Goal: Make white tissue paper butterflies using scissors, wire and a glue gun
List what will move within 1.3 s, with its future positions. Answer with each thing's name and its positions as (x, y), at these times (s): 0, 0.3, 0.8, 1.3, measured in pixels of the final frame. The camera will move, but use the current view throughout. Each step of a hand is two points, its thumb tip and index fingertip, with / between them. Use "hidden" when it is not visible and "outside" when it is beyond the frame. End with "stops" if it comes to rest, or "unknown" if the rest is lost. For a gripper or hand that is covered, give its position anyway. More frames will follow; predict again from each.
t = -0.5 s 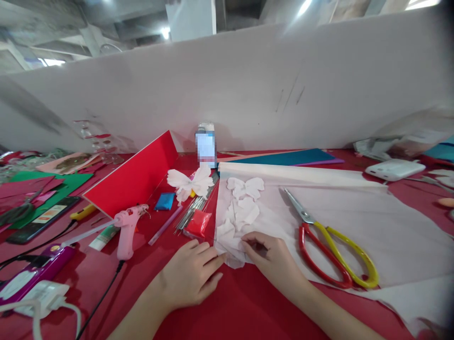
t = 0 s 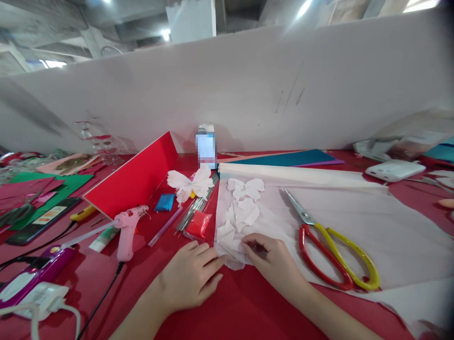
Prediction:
pink glue gun: (128, 226) (128, 226) (123, 225) (116, 227)
left hand: (220, 273)/(228, 260) (220, 272)/(228, 259) (137, 229)/(122, 233) (127, 235)/(120, 243)

